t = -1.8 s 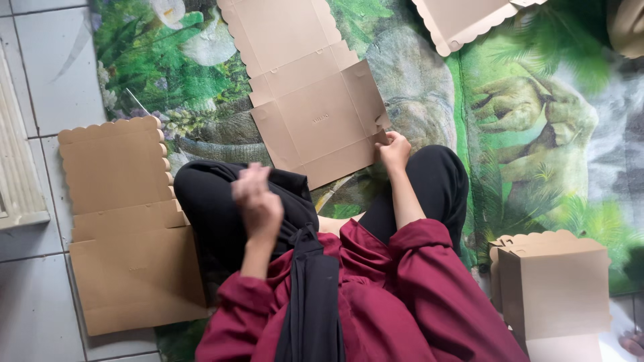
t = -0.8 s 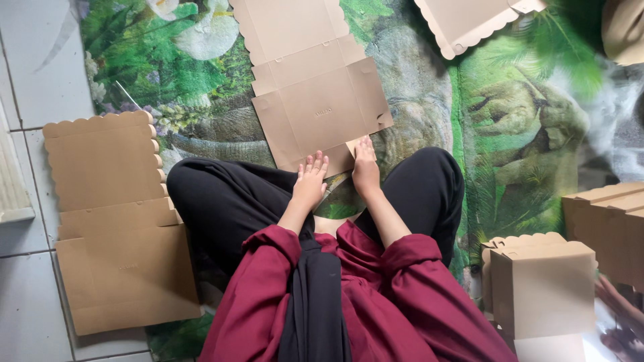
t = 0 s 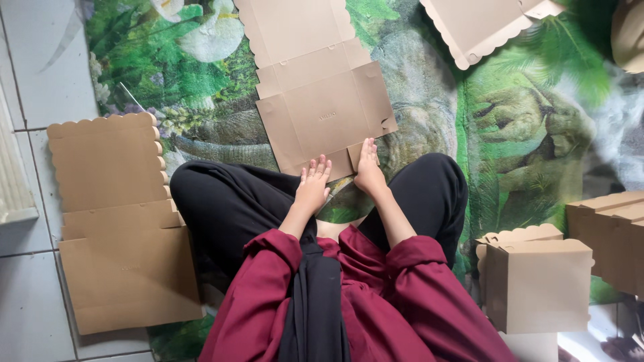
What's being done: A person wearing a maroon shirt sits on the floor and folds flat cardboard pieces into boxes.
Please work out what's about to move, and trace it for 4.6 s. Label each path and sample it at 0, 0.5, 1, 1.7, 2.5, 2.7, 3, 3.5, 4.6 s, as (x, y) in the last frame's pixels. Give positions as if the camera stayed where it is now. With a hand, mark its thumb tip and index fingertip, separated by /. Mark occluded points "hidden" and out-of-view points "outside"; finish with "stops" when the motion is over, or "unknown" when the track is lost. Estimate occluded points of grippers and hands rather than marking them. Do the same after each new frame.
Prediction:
flat brown cardboard box blank with scalloped edge: (313, 68) (317, 67) (326, 58) (315, 58) (301, 62) (298, 67) (301, 75) stops
left hand: (328, 191)/(330, 162) (330, 188)/(330, 160) (314, 166)/(321, 151) (281, 158)/(262, 151) (275, 166)/(267, 155) (281, 171)/(270, 163) (305, 188)/(300, 182) (294, 164)/(290, 163) (295, 165)/(292, 164)
right hand: (363, 180)/(367, 141) (360, 186)/(371, 155) (362, 175)/(379, 151) (374, 156)/(375, 150) (353, 158)/(388, 143) (353, 168)/(356, 147) (315, 194)/(309, 165) (303, 191)/(300, 171) (303, 182)/(295, 175)

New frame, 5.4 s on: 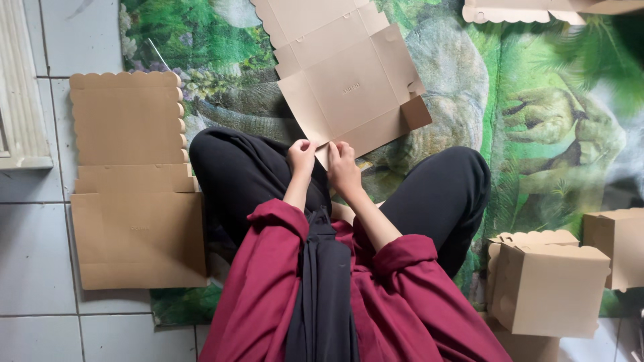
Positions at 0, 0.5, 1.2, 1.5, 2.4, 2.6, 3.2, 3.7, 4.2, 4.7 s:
left hand: (316, 142)/(312, 143) (320, 142)/(319, 142) (309, 142)/(307, 142) (309, 143)/(304, 145) (349, 157)/(351, 143) (349, 160)/(351, 144) (348, 158)/(350, 142) (340, 167)/(351, 143) (278, 157)/(287, 145) (228, 166)/(246, 140)
right hand: (332, 163)/(331, 143) (331, 160)/(331, 143) (332, 152)/(328, 150) (357, 139)/(364, 141) (359, 174)/(352, 155) (353, 175)/(348, 156) (355, 175)/(351, 158) (349, 172)/(350, 157) (350, 165)/(356, 167) (352, 157)/(371, 138)

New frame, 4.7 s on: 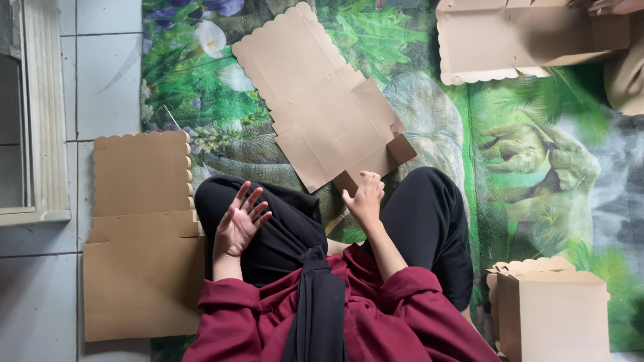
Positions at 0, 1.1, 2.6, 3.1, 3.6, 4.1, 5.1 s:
flat brown cardboard box blank with scalloped edge: (318, 97) (290, 120) (300, 126) stops
left hand: (231, 207)/(247, 184) (230, 204)/(247, 184) (318, 167)/(323, 169) (323, 155)/(322, 139) (345, 184)/(346, 157) (342, 184)/(347, 158) (341, 168)/(345, 155)
right hand: (345, 195)/(361, 176) (382, 168)/(362, 159) (368, 167)/(363, 161) (360, 155)/(369, 149) (364, 157)/(376, 154) (357, 179)/(350, 155) (370, 188)/(365, 159)

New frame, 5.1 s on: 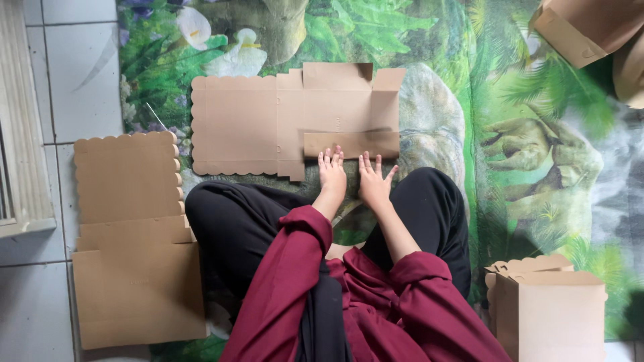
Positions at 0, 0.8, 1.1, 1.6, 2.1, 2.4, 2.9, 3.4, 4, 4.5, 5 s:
flat brown cardboard box blank with scalloped edge: (293, 124) (293, 126) (292, 128) (292, 126) (294, 127) (291, 127) (325, 125) (330, 126) stops
left hand: (337, 168)/(341, 153) (331, 177)/(321, 156) (327, 178)/(320, 157) (312, 184)/(320, 156) (293, 170)/(301, 152) (219, 214)/(211, 199) (217, 206)/(214, 193) (217, 205)/(214, 191) (222, 206)/(219, 186) (319, 170)/(317, 168) (321, 161)/(316, 161)
right hand: (367, 188)/(362, 157) (372, 187)/(366, 158) (356, 183)/(351, 156) (357, 180)/(337, 158) (361, 187)/(351, 171) (332, 172)/(331, 147) (374, 155)/(371, 158) (337, 174)/(334, 163) (336, 166)/(333, 165) (337, 167)/(338, 167) (351, 162)/(351, 157)

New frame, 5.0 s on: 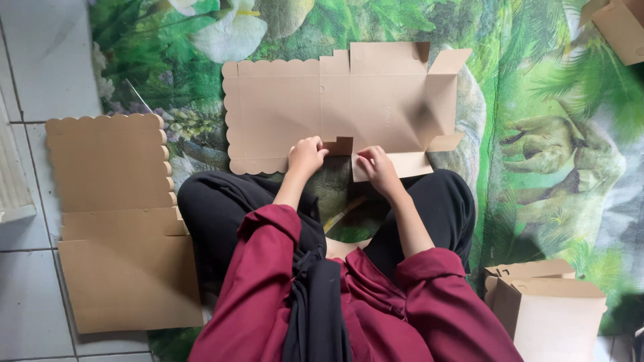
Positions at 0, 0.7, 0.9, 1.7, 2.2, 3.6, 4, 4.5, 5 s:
flat brown cardboard box blank with scalloped edge: (338, 111) (340, 113) (340, 113) (336, 116) (338, 113) (384, 103) (385, 102) (386, 98) (383, 92)
left hand: (325, 152)/(319, 151) (330, 175)/(338, 153) (324, 179)/(338, 152) (316, 179)/(333, 155) (250, 237)/(254, 225) (249, 231)/(258, 221) (253, 218)/(260, 207) (322, 159)/(319, 157) (317, 145)/(316, 141)
right hand: (359, 158)/(359, 152) (351, 172)/(340, 153) (352, 172)/(340, 153) (348, 168)/(348, 148) (348, 154)/(351, 148) (364, 162)/(360, 145) (363, 160)/(355, 143) (363, 154)/(358, 148) (362, 138)/(362, 134)

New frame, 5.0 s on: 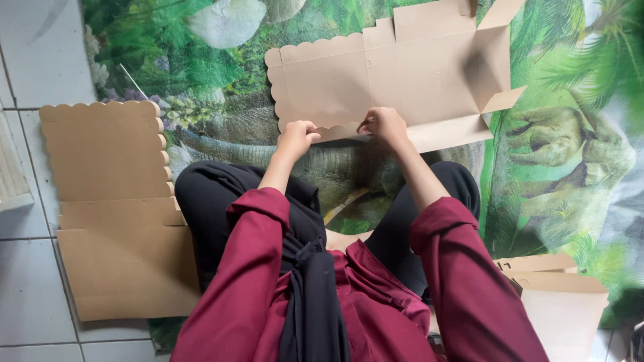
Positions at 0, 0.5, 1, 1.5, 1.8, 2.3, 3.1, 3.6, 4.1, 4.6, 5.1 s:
flat brown cardboard box blank with scalloped edge: (386, 81) (388, 83) (387, 85) (389, 88) (388, 88) (388, 98) (388, 87) (343, 90) (333, 62) (331, 62) (328, 59)
left hand: (318, 136)/(316, 132) (348, 158)/(349, 130) (344, 157)/(346, 130) (333, 161)/(321, 131) (335, 160)/(316, 131) (283, 139)/(285, 147) (222, 195)/(226, 204) (220, 200)/(228, 209) (221, 198)/(228, 209) (223, 195)/(229, 205) (225, 193)/(230, 203)
right hand: (364, 130)/(363, 125) (362, 126)/(369, 120) (359, 153)/(353, 131) (367, 157)/(354, 130) (362, 159)/(352, 131) (336, 187)/(327, 177) (335, 136)/(348, 134) (373, 168)/(377, 142) (405, 132)/(413, 116) (382, 166)/(395, 162) (363, 192)/(367, 163)

